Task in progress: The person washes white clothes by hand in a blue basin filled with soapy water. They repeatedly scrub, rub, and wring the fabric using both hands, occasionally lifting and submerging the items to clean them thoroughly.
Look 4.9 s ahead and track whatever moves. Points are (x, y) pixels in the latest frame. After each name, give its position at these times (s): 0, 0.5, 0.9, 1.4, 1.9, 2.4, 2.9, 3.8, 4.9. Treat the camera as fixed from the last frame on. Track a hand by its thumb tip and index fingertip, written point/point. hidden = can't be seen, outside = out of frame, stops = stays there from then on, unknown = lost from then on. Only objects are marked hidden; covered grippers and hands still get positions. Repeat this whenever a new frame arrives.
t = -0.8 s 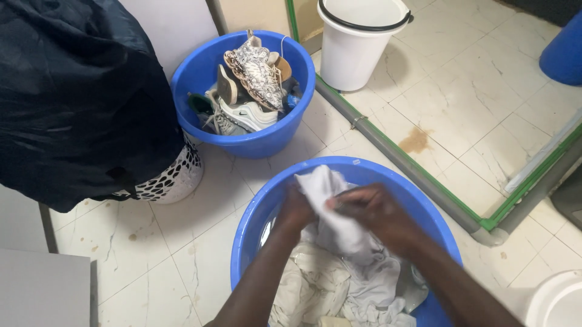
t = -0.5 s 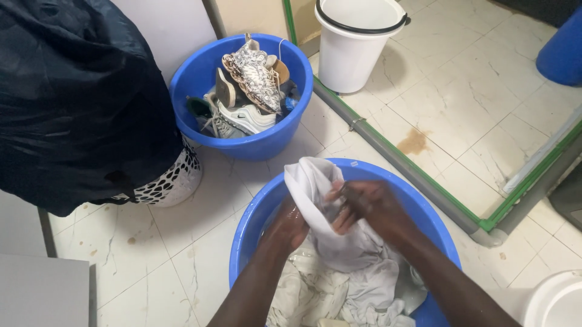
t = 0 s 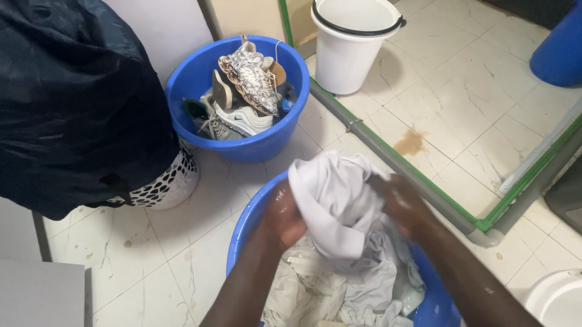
white garment: (338, 204) (353, 214) (333, 210) (339, 216) (338, 212) (341, 212) (335, 215) (340, 216) (334, 210)
left hand: (295, 167)/(324, 163) (350, 188)/(350, 189) (333, 178)/(346, 175) (334, 179)/(347, 177) (316, 182)/(322, 174) (303, 203)/(308, 192) (306, 199)/(316, 182) (307, 210)/(322, 207) (304, 189)/(308, 183)
right hand: (366, 176)/(382, 208) (375, 167)/(375, 183) (365, 177)/(365, 179) (357, 179)/(355, 176) (352, 190)/(346, 185) (369, 183)/(354, 172) (340, 207)/(338, 223) (348, 207)/(340, 199) (375, 161)/(326, 184)

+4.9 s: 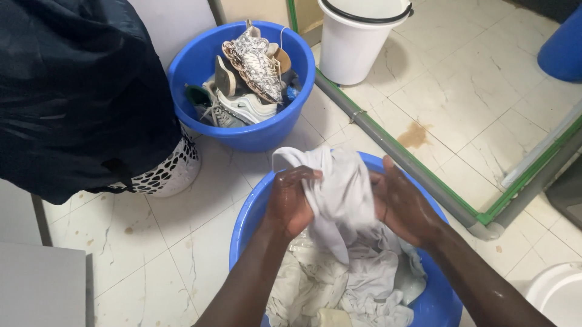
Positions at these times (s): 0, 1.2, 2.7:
white garment: (340, 200) (352, 206) (337, 214)
left hand: (309, 179)/(313, 173) (304, 182)/(305, 190) (329, 165)/(331, 173)
right hand: (385, 150)/(333, 173) (384, 190)/(387, 150) (344, 193)/(352, 200)

